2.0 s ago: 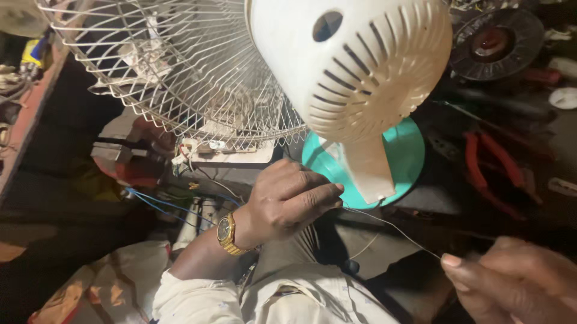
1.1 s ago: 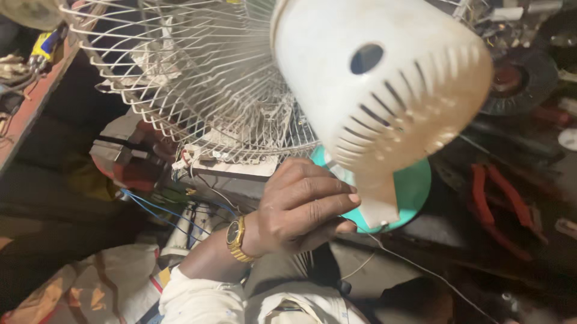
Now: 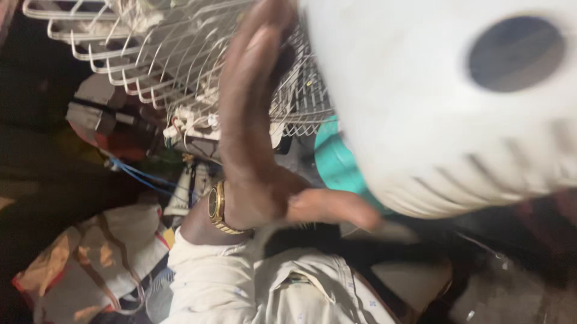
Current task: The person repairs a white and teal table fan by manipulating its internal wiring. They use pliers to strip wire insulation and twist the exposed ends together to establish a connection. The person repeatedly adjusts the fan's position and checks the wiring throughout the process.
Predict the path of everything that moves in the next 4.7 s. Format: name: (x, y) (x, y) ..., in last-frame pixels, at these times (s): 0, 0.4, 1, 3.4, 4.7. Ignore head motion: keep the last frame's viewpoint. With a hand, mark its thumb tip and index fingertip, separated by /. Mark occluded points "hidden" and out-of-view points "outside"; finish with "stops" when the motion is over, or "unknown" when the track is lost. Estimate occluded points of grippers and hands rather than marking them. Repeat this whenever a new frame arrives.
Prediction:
white and teal table fan: (352, 81) (385, 88) (381, 89) (391, 66) (377, 77)
left hand: (372, 228)/(271, 28) (390, 231)/(335, 47) (409, 226)/(348, 44) (472, 220)/(391, 71) (314, 230)/(313, 204)
right hand: (500, 198)/(507, 190) (498, 190)/(504, 186) (474, 179)/(480, 181) outside outside

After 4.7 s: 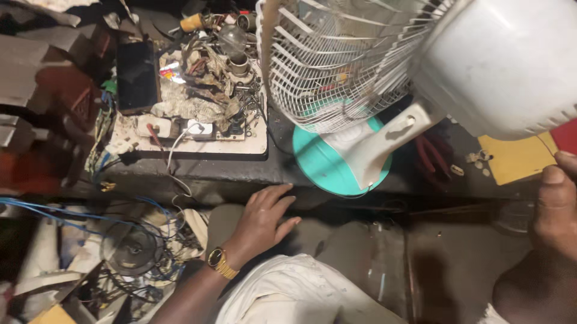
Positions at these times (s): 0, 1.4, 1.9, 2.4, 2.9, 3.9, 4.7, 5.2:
white and teal table fan: (406, 76) (406, 76) (406, 76) (403, 64) (411, 69) (395, 93) outside outside
left hand: (297, 221)/(292, 197) (294, 225)/(290, 207) (305, 203)/(302, 184) (359, 180)/(353, 146) (375, 173)/(373, 129) (441, 160)/(473, 119) (403, 110)/(386, 61) (444, 81)/(424, 30)
right hand: (560, 183)/(555, 174) outside outside (557, 150)/(569, 153) (565, 157)/outside (519, 154)/(524, 151) (499, 158)/(505, 158) (499, 132)/(511, 133)

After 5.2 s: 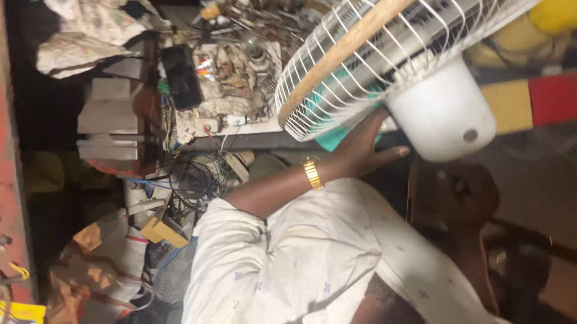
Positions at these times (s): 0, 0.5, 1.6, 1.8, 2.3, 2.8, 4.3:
white and teal table fan: (388, 81) (389, 98) (383, 100) (376, 99) (355, 92) (351, 86) (389, 101)
left hand: (403, 152)/(397, 107) (442, 176)/(456, 140) (433, 172)/(452, 127) (435, 172)/(450, 126) (369, 170)/(368, 149) (371, 140)/(369, 117) (403, 181)/(405, 147)
right hand: (441, 171)/(448, 173) (441, 172)/(446, 170) (443, 173)/(447, 171) (443, 169)/(446, 168) (438, 171)/(441, 170) (442, 170)/(446, 169) (460, 154)/(462, 154)

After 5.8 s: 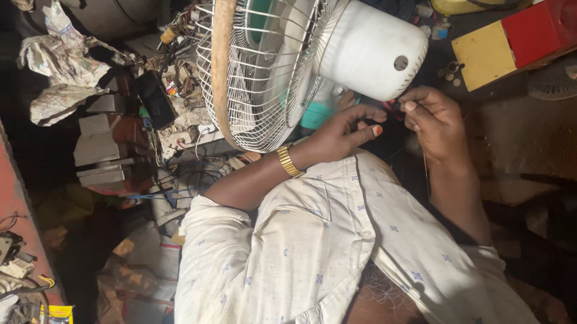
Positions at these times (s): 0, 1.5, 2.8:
thin bare wire: (421, 144) (429, 133) (409, 131)
left hand: (379, 134)/(383, 119) (404, 119)/(417, 115) (390, 139)/(381, 118)
right hand: (407, 105)/(405, 100) (443, 144)/(443, 135) (460, 145)/(455, 140)

